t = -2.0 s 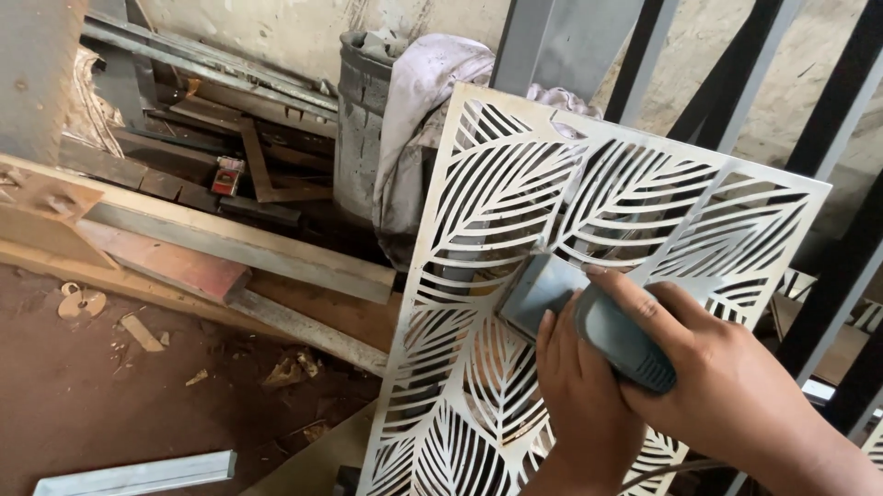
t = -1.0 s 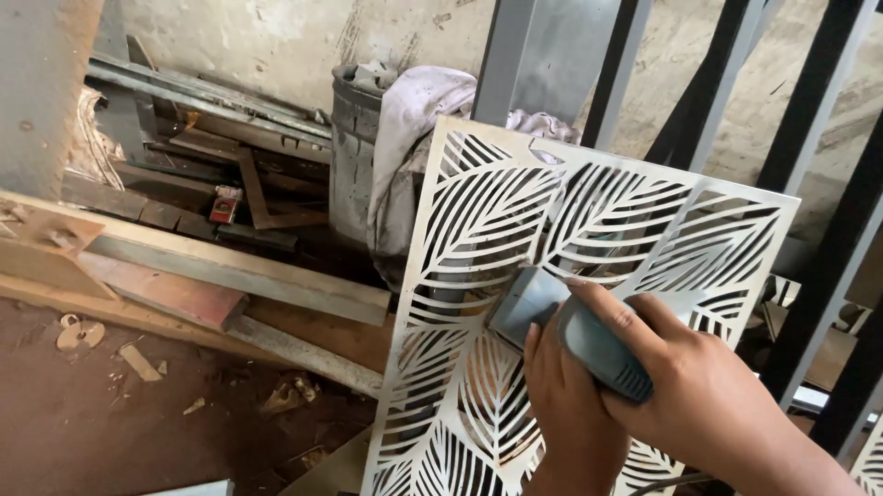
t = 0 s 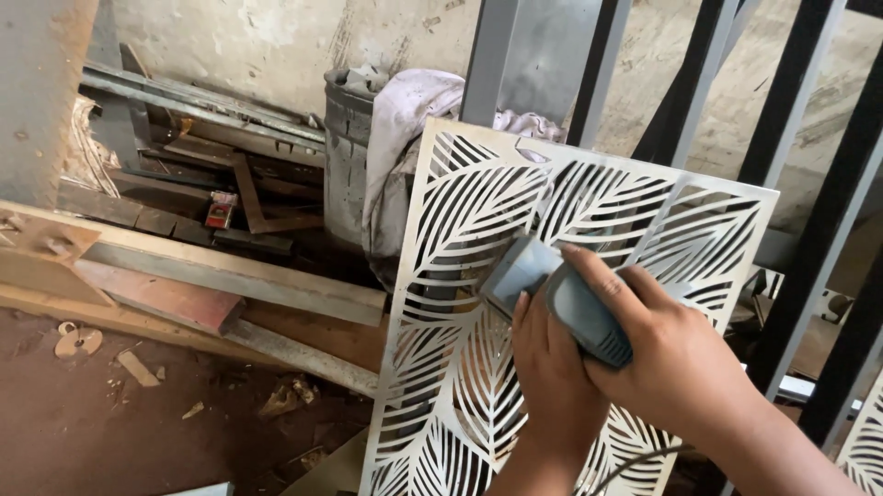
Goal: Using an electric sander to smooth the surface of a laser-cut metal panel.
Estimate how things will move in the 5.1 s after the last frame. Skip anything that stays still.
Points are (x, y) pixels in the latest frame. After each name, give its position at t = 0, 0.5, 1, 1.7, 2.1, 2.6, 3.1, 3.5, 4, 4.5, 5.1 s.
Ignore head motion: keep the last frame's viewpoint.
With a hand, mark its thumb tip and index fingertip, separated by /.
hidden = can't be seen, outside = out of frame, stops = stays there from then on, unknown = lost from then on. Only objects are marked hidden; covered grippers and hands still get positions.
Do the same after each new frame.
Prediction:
blue-grey electric sander: (559, 296) (562, 307) (567, 273) (566, 312) (568, 289) (566, 299) (565, 302) (567, 290) (567, 312) (562, 293) (566, 293)
left hand: (600, 316)/(571, 282) (602, 326)/(570, 299) (604, 300)/(580, 261) (608, 326)/(573, 299) (608, 313)/(578, 273) (607, 319)/(578, 281) (606, 320)/(578, 291) (608, 314)/(583, 273) (608, 333)/(576, 301) (606, 318)/(579, 281) (609, 320)/(581, 274)
right hand: (596, 358)/(567, 248) (593, 368)/(571, 258) (603, 337)/(585, 224) (593, 372)/(572, 262) (598, 349)/(575, 237) (606, 362)/(576, 247) (597, 363)/(573, 250) (597, 353)/(578, 237) (597, 373)/(575, 259) (591, 355)/(574, 238) (600, 355)/(575, 237)

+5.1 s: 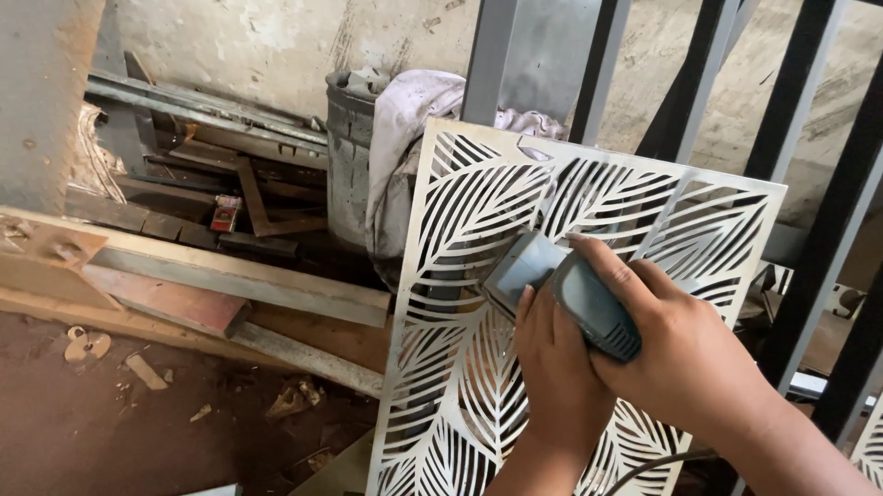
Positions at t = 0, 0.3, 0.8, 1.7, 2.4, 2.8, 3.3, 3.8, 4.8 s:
blue-grey electric sander: (566, 292) (560, 294) (561, 298) (561, 317) (577, 331) (616, 375) (720, 405) (727, 374) (618, 283)
left hand: (609, 318)/(581, 272) (606, 314)/(575, 273) (605, 311)/(574, 275) (599, 332)/(572, 304) (615, 343)/(581, 312) (657, 399)/(627, 357) (732, 448)/(715, 382) (749, 439)/(668, 333) (690, 343)/(667, 344)
right hand: (601, 354)/(574, 235) (598, 354)/(574, 239) (599, 356)/(572, 237) (591, 375)/(571, 266) (611, 383)/(579, 269) (647, 439)/(624, 315) outside/(735, 354) (714, 423)/(773, 344) (609, 316)/(621, 220)

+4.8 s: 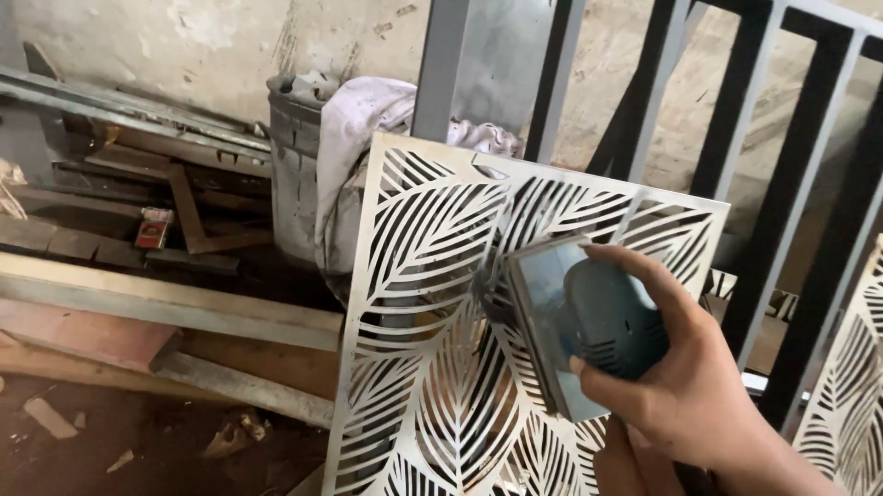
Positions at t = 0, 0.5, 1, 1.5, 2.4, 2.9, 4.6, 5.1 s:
blue-grey electric sander: (586, 324) (559, 320) (565, 318) (572, 296) (599, 315) (657, 381) (702, 411) (695, 415)
left hand: (665, 394)/(638, 388) (633, 411)/(605, 396) (634, 425)/(623, 402) (604, 394)/(588, 373) (682, 401)/(645, 398) (767, 495)/(705, 378) unknown
right hand: (578, 361)/(587, 255) (540, 350)/(544, 267) (558, 333)/(572, 251) (555, 305)/(600, 232) (603, 313)/(638, 238) (733, 354)/(691, 326) (771, 353)/(739, 347) (784, 348)/(726, 325)

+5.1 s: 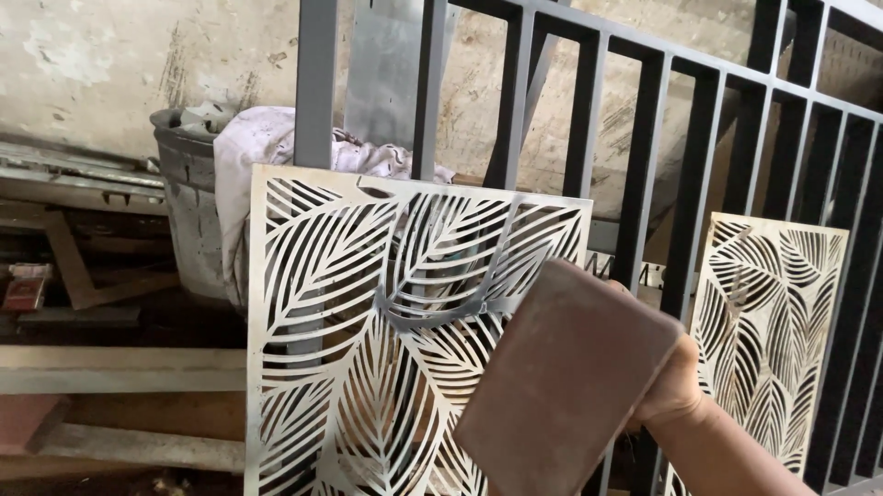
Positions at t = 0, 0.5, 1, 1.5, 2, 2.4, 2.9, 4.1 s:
blue-grey electric sander: (571, 379) (554, 360) (498, 339) (457, 335) (430, 337) (421, 328) (409, 311) (416, 277)
right hand: (628, 308)/(587, 296) (646, 292)/(607, 277) (503, 315)/(534, 267) (417, 328)/(442, 275) (391, 327)/(419, 279) (407, 303)/(434, 285) (397, 274)/(428, 261) (411, 230)/(446, 223)

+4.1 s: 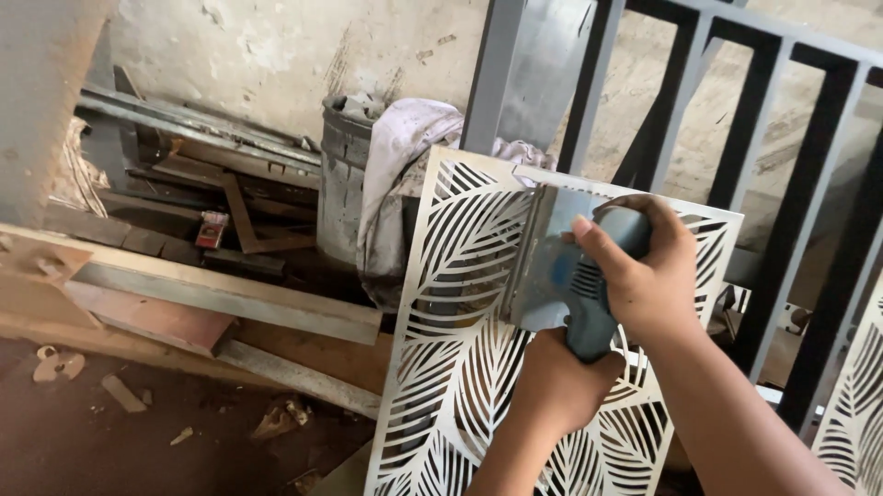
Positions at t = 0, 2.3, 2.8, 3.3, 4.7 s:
blue-grey electric sander: (574, 265) (616, 217) (599, 230) (608, 230) (599, 238)
right hand: (582, 222)/(609, 220) (648, 172)/(639, 159) (636, 173)/(615, 169) (646, 164)/(627, 163) (636, 172)/(618, 163)

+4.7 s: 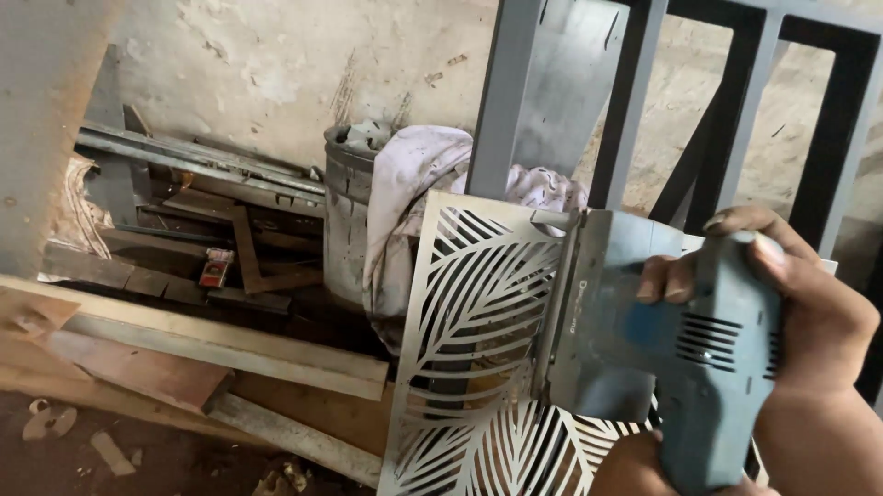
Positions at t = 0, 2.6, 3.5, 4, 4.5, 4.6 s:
blue-grey electric sander: (662, 331) (532, 289) (597, 287) (599, 290) (512, 283) (517, 284)
left hand: (734, 457)/(651, 398) (501, 408)/(469, 402) unknown
right hand: (721, 247)/(687, 227) (599, 258)/(613, 228) (574, 259)/(588, 234) (578, 257)/(599, 239) (563, 256)/(579, 232) (559, 258)/(581, 224)

